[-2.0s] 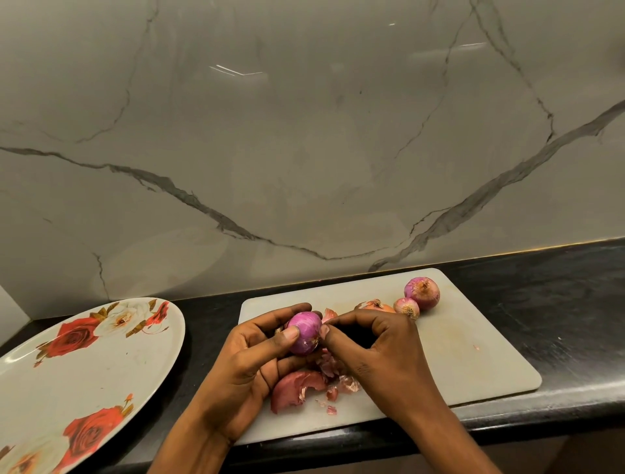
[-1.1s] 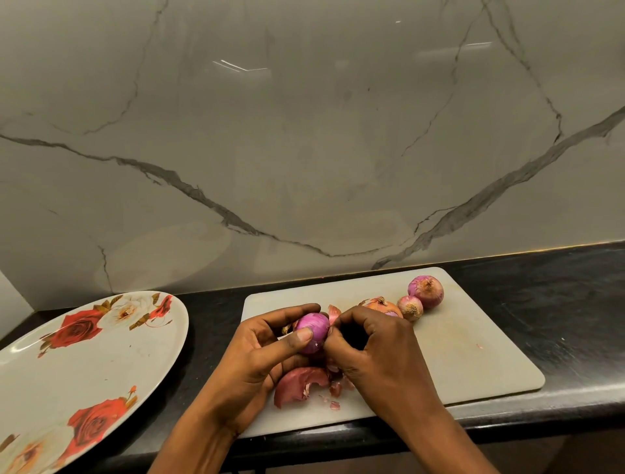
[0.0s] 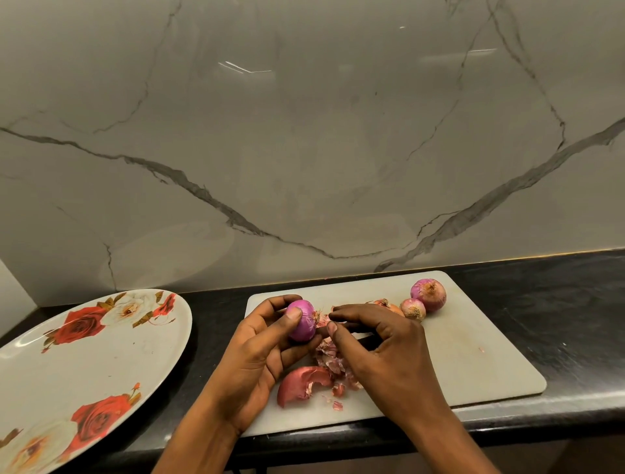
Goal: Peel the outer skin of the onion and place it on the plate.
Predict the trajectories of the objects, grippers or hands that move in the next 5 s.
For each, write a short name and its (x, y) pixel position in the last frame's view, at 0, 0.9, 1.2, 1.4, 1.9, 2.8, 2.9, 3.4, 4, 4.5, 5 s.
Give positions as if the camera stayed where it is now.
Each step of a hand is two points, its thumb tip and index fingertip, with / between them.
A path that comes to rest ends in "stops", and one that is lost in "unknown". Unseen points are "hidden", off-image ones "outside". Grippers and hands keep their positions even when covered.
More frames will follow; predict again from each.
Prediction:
small purple onion: (301, 321) (304, 325) (305, 327) (305, 328) (299, 319) (309, 332) (312, 333) (308, 324) (307, 323) (312, 328) (297, 320)
left hand: (300, 309)/(304, 298) (305, 320)/(308, 303) (309, 323)/(312, 308) (313, 319)/(310, 309) (288, 303)/(306, 304) (313, 318)/(317, 314) (315, 322)/(319, 316) (296, 311)/(314, 306) (296, 302)/(314, 299) (303, 310)/(319, 306) (286, 299)/(306, 314)
right hand: (332, 327)/(328, 312) (324, 334)/(322, 327) (326, 335)/(321, 319) (327, 337)/(320, 327) (334, 330)/(332, 326) (327, 332)/(320, 330) (329, 333)/(324, 334) (340, 327)/(338, 324) (328, 331)/(323, 302) (336, 325)/(329, 313) (343, 317)/(338, 323)

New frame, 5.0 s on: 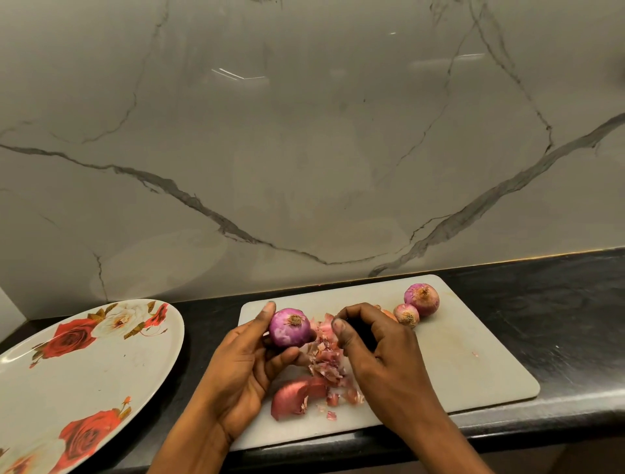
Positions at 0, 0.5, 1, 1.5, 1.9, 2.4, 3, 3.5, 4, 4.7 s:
small purple onion: (290, 328) (289, 327) (295, 328) (308, 336) (304, 339) (308, 341) (305, 338) (309, 338) (306, 334) (305, 329)
left hand: (279, 308)/(300, 322) (279, 304)/(300, 307) (314, 362)/(298, 308) (325, 375)/(310, 313) (313, 371)/(312, 314) (317, 370)/(315, 315) (323, 357)/(313, 310) (297, 329)/(314, 309) (296, 317)/(312, 309) (301, 330)/(306, 308)
right hand: (336, 324)/(331, 330) (328, 341)/(319, 331) (336, 327)/(324, 328) (321, 341)/(317, 315) (322, 341)/(313, 324) (321, 334)/(318, 324) (325, 323)/(316, 326) (326, 320)/(319, 326) (327, 320)/(320, 311) (327, 317)/(316, 321)

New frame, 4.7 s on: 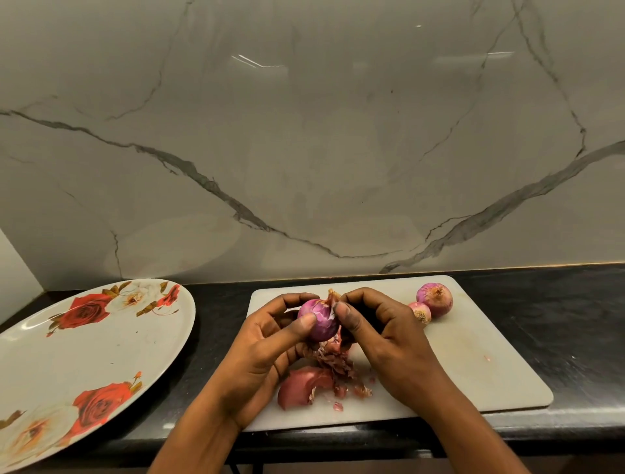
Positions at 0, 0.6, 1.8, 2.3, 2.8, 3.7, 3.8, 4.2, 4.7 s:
left hand: (313, 319)/(319, 298) (314, 316)/(330, 296) (305, 314)/(325, 294) (316, 327)/(320, 293) (300, 326)/(313, 287) (318, 336)/(326, 304) (322, 331)/(326, 301) (325, 345)/(318, 301) (325, 346)/(320, 301)
right hand: (341, 309)/(329, 312) (342, 305)/(332, 315) (346, 309)/(345, 304) (345, 309)/(337, 314) (339, 321)/(341, 301) (341, 318)/(334, 317) (344, 314)/(334, 311) (340, 324)/(330, 307) (343, 319)/(342, 325)

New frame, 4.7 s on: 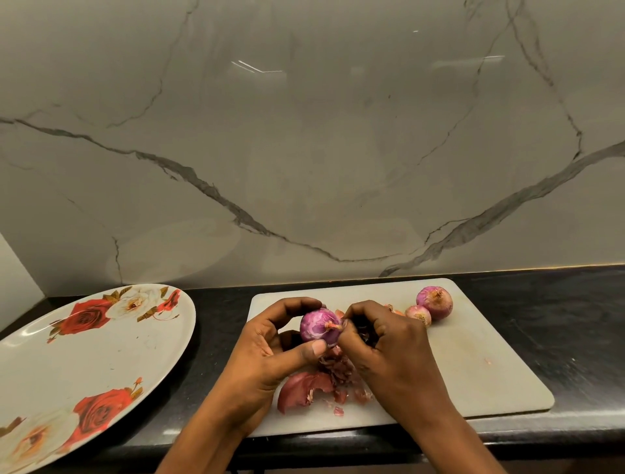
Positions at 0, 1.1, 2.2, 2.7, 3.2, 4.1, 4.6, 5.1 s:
small purple onion: (320, 328) (309, 321) (301, 315) (318, 324) (321, 333) (306, 315) (320, 325) (318, 323)
left hand: (325, 351)/(320, 306) (321, 337)/(313, 297) (291, 322)/(298, 289) (320, 341)/(317, 304) (330, 353)/(322, 314) (299, 318)/(306, 292) (320, 332)/(327, 305) (312, 318)/(325, 297)
right hand: (343, 324)/(342, 329) (330, 319)/(319, 311) (339, 325)/(331, 296) (329, 335)/(321, 308) (330, 338)/(324, 317) (332, 330)/(329, 300) (337, 335)/(323, 311) (346, 325)/(331, 309)

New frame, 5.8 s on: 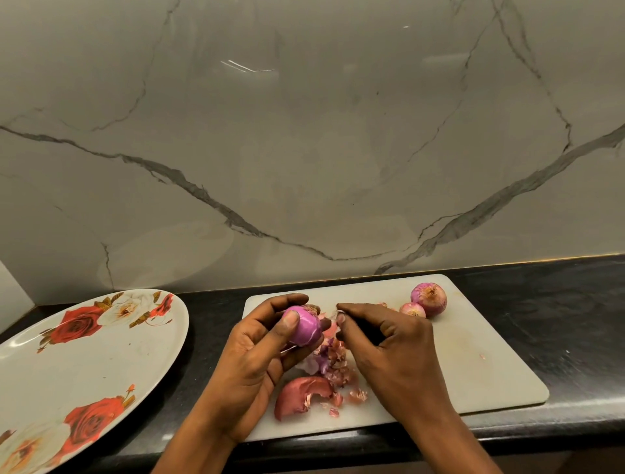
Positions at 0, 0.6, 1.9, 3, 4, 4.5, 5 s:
small purple onion: (302, 325) (307, 326) (309, 328) (308, 330) (305, 327) (291, 315) (304, 317)
left hand: (297, 314)/(306, 299) (295, 319)/(295, 306) (296, 322)/(293, 308) (310, 335)/(317, 308) (310, 334)/(311, 307) (271, 306)/(295, 291) (290, 318)/(297, 294)
right hand: (344, 319)/(337, 300) (323, 332)/(322, 292) (344, 321)/(340, 316) (321, 333)/(315, 308) (328, 334)/(322, 331) (338, 329)/(336, 330) (325, 331)/(322, 332)

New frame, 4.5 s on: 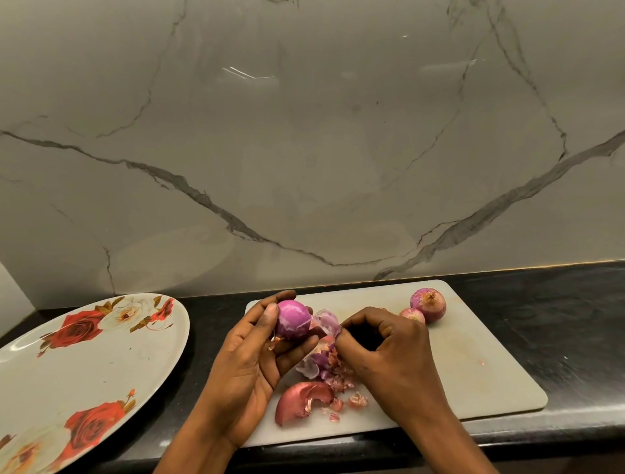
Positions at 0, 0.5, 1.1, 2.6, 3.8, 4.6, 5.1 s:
small purple onion: (292, 320) (305, 322) (312, 327) (309, 330) (302, 335) stops
left hand: (273, 311)/(296, 296) (291, 323)/(297, 299) (300, 332)/(305, 304) (306, 328)/(303, 306) (319, 337)/(307, 315) (289, 320)/(308, 307) (284, 318)/(308, 308)
right hand: (338, 334)/(337, 335) (326, 336)/(322, 337) (330, 339)/(325, 343) (339, 331)/(335, 332) (335, 323)/(330, 328) (324, 335)/(320, 314) (340, 320)/(336, 324)

